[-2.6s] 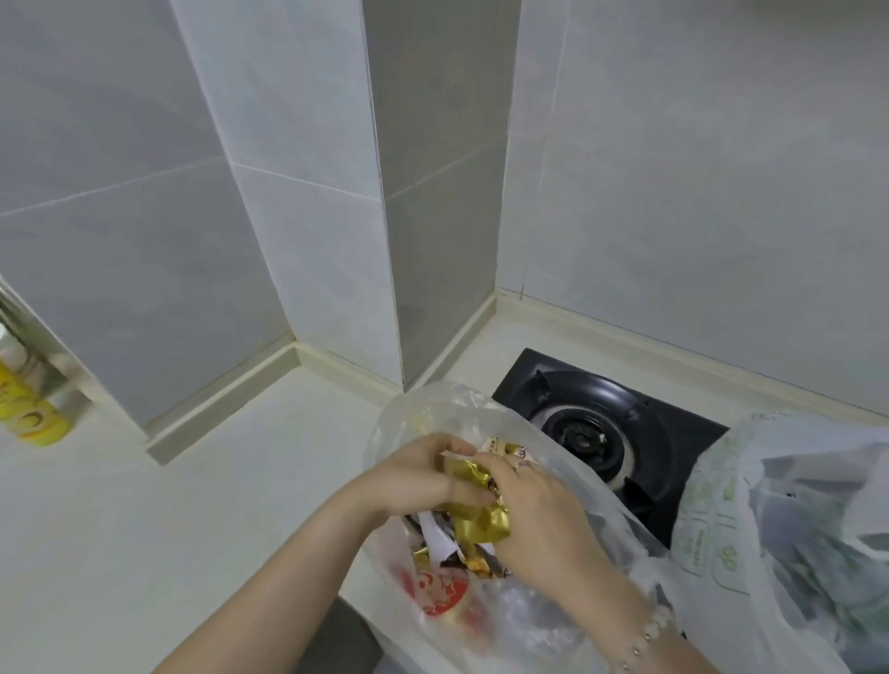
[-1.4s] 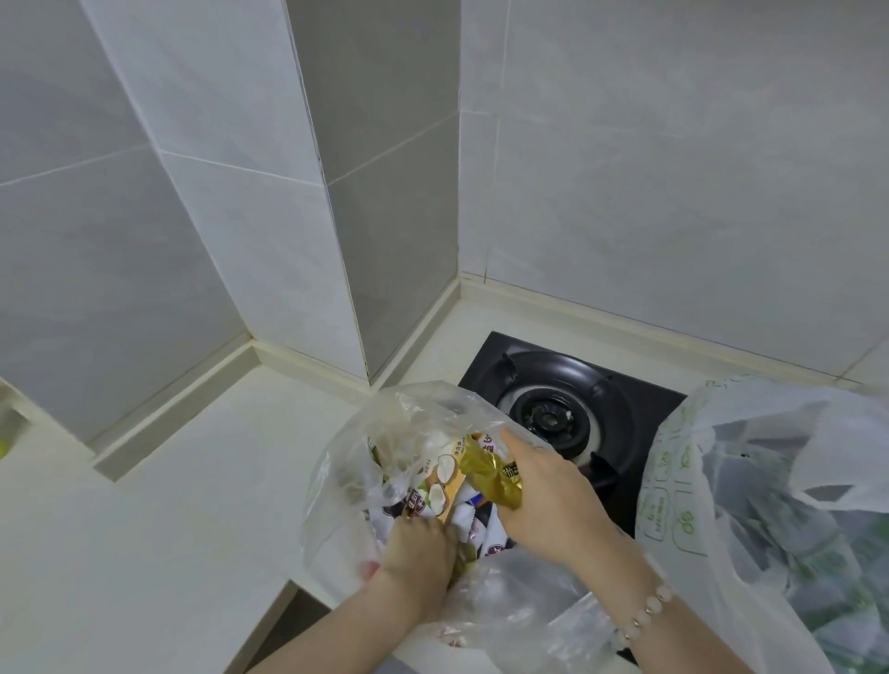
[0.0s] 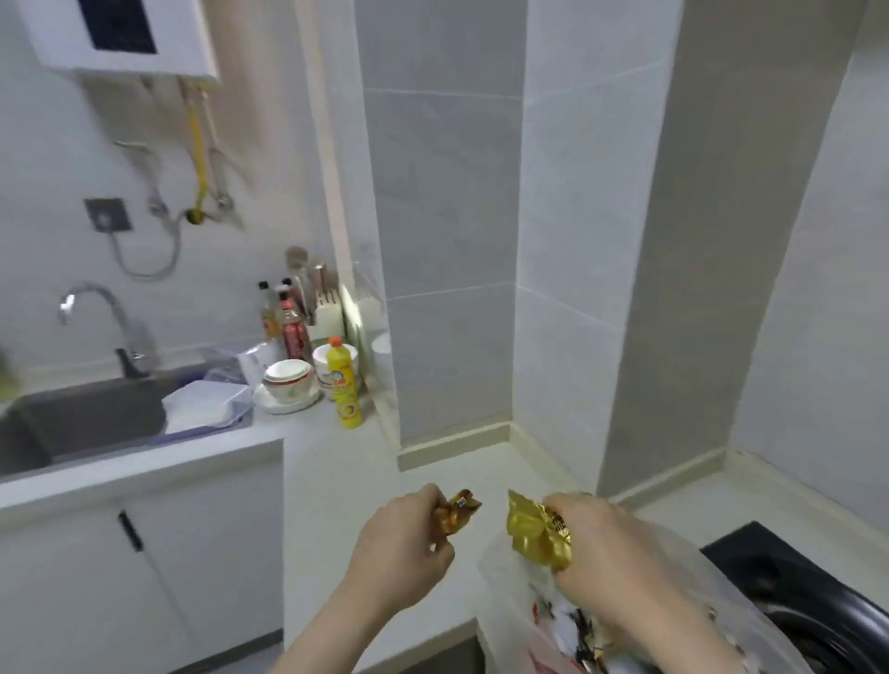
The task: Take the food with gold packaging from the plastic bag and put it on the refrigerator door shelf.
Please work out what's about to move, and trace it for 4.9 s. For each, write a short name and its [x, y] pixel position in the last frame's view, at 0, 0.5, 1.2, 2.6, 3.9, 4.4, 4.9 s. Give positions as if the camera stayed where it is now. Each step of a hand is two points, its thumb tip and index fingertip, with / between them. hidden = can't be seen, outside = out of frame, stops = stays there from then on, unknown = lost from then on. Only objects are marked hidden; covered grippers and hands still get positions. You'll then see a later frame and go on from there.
gold foil packet: [538, 531] outside hidden hidden hidden hidden hidden
small brown-gold snack packet: [456, 513] outside hidden hidden hidden hidden hidden
right hand: [562, 542]/[537, 519] outside unknown

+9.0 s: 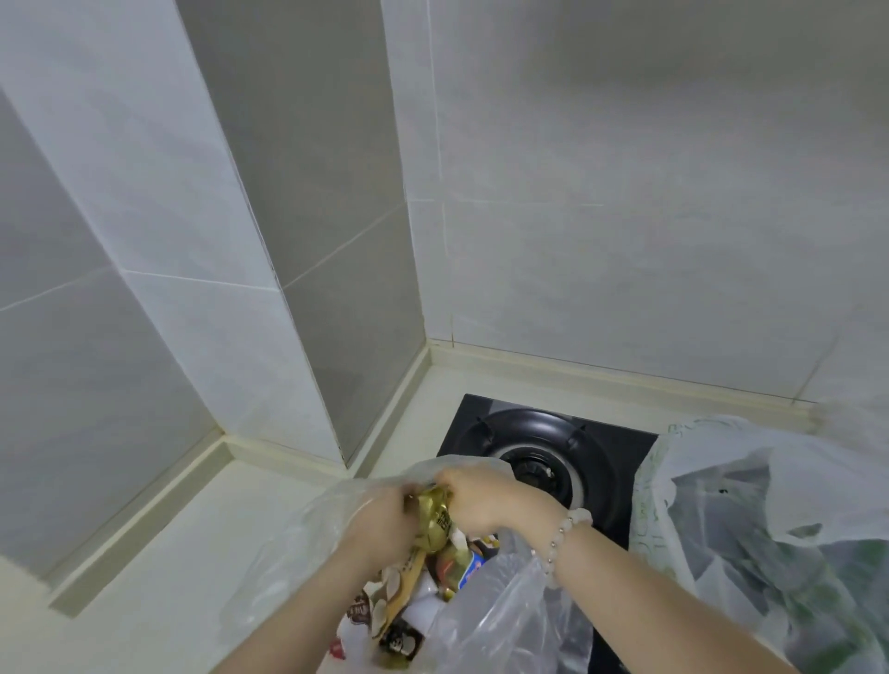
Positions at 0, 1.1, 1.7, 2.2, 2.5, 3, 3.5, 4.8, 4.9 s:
gold foil packet: [433, 517] outside outside outside outside [483, 655] [385, 457] hidden hidden
gold foil packet: hidden outside outside outside outside [393, 608] [254, 469] hidden hidden
left hand: [415, 498]/[431, 514] [336, 554]/[345, 508] [412, 670]/[452, 640] outside/[439, 636] outside/[417, 632] [402, 640]/[391, 599] [276, 509]/[262, 475] unknown
right hand: [468, 503]/[446, 504] outside/[474, 664] outside outside/[494, 669] outside/[493, 670] outside/[482, 636] [403, 473]/[395, 442] unknown

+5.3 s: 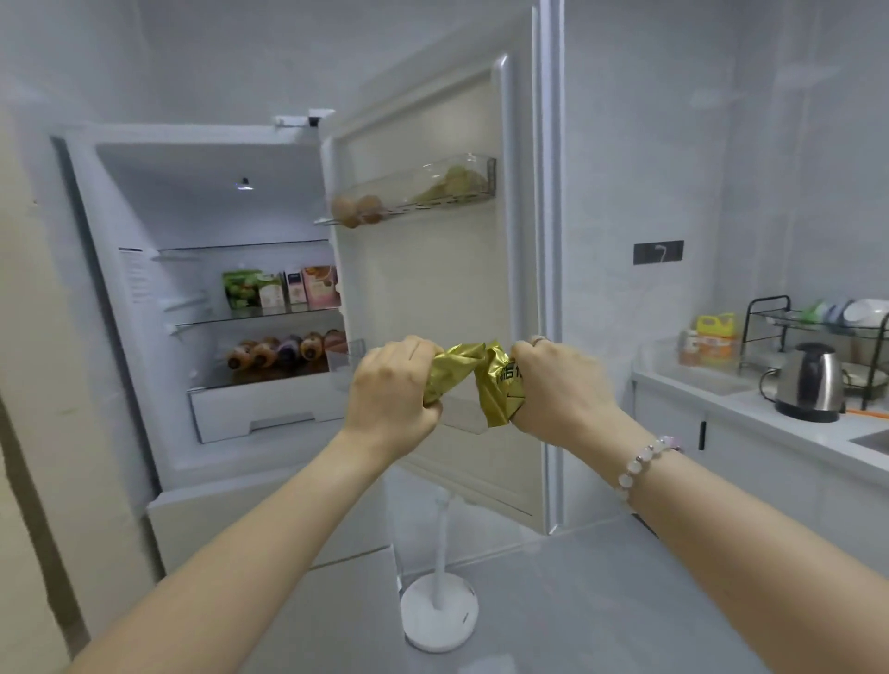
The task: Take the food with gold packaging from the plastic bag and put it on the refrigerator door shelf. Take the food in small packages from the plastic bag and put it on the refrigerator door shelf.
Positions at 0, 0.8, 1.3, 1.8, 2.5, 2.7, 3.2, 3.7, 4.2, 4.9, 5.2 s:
gold foil packet: [500, 385] [396, 311] [351, 175] [400, 127] [426, 138] [428, 141] [394, 153] [426, 181] [429, 190] hidden hidden
gold foil packet: [451, 370] [374, 300] [325, 159] [357, 117] [400, 193] [398, 198] [395, 200] [395, 200] [395, 200] hidden hidden
left hand: [424, 407]/[433, 370] [375, 312]/[370, 294] [340, 177]/[318, 159] [379, 142]/[360, 124] [410, 202]/[408, 197] [416, 189]/[421, 190] [412, 141]/[419, 133] [442, 160]/[435, 170] [437, 168]/[426, 177] [810, 385]/[809, 359] outside
right hand: [515, 386]/[521, 370] [402, 310]/[404, 298] [354, 183]/[361, 171] [410, 153]/[421, 138] [438, 157]/[445, 147] [438, 160]/[447, 148] [398, 172]/[412, 144] [428, 155]/[444, 140] [447, 139]/[458, 142] outside outside

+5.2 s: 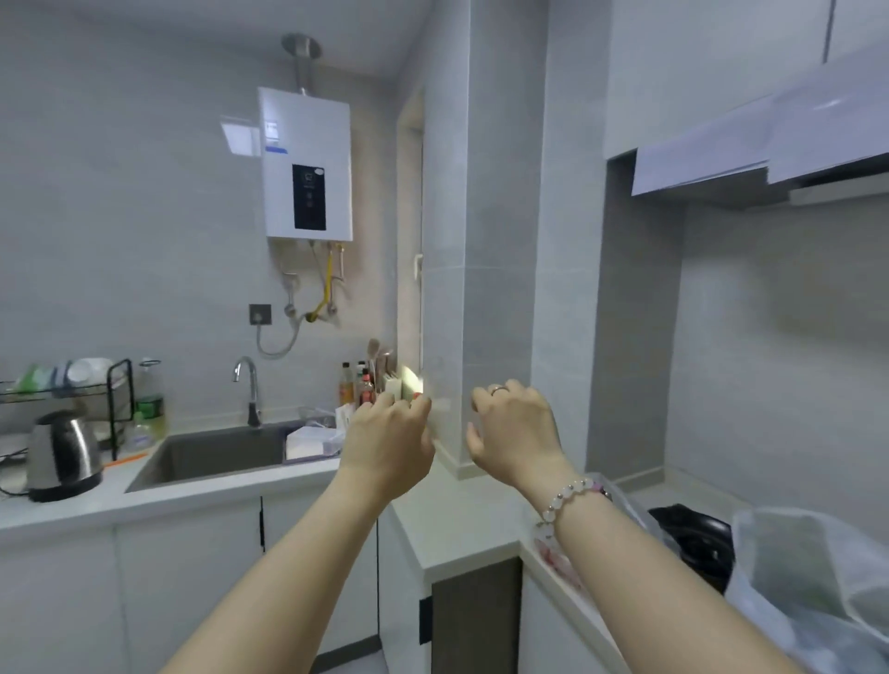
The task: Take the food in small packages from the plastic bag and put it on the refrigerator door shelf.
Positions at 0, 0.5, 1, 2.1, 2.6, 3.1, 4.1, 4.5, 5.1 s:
slim black sachet: hidden hidden hidden hidden hidden hidden [586, 491] [501, 426] [341, 449]
small blue and gold packet: hidden hidden [611, 492] [625, 532] hidden hidden hidden hidden hidden
left hand: [411, 463]/[412, 438] [551, 400]/[544, 382] [585, 444]/[582, 431] [609, 528]/[624, 519] [587, 542]/[594, 540] [560, 565]/[581, 555] [581, 490]/[584, 486] [494, 427]/[490, 432] [332, 459]/[327, 470]
right hand: [470, 414]/[478, 405] [587, 396]/[593, 389] [631, 455]/[634, 454] [636, 529]/[635, 529] unknown

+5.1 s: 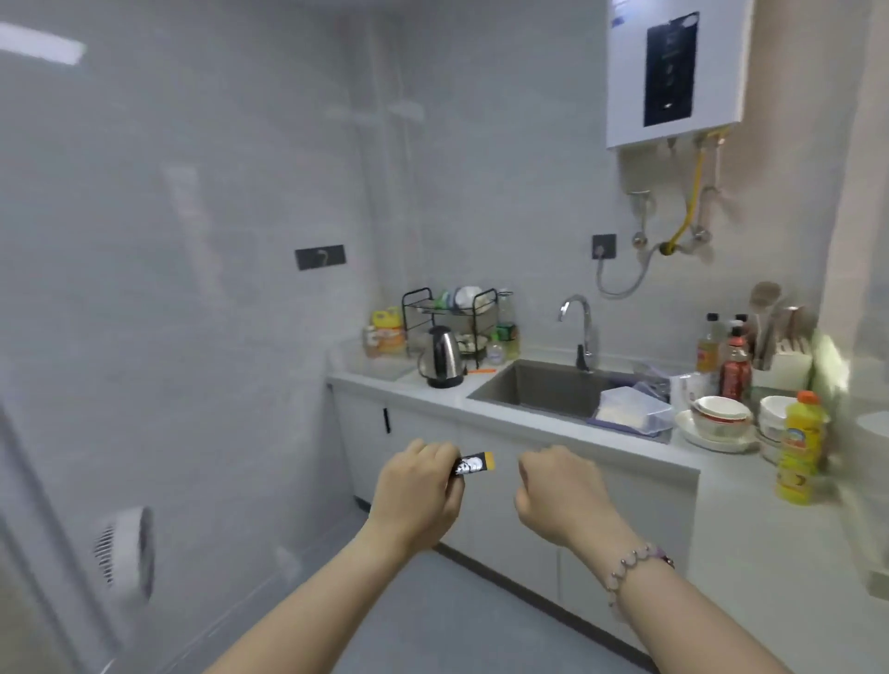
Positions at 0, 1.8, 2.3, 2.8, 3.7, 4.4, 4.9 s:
slim black sachet: [474, 463] outside outside outside stops
left hand: [450, 474]/[444, 484] outside unknown
right hand: [527, 477]/[532, 480] outside unknown

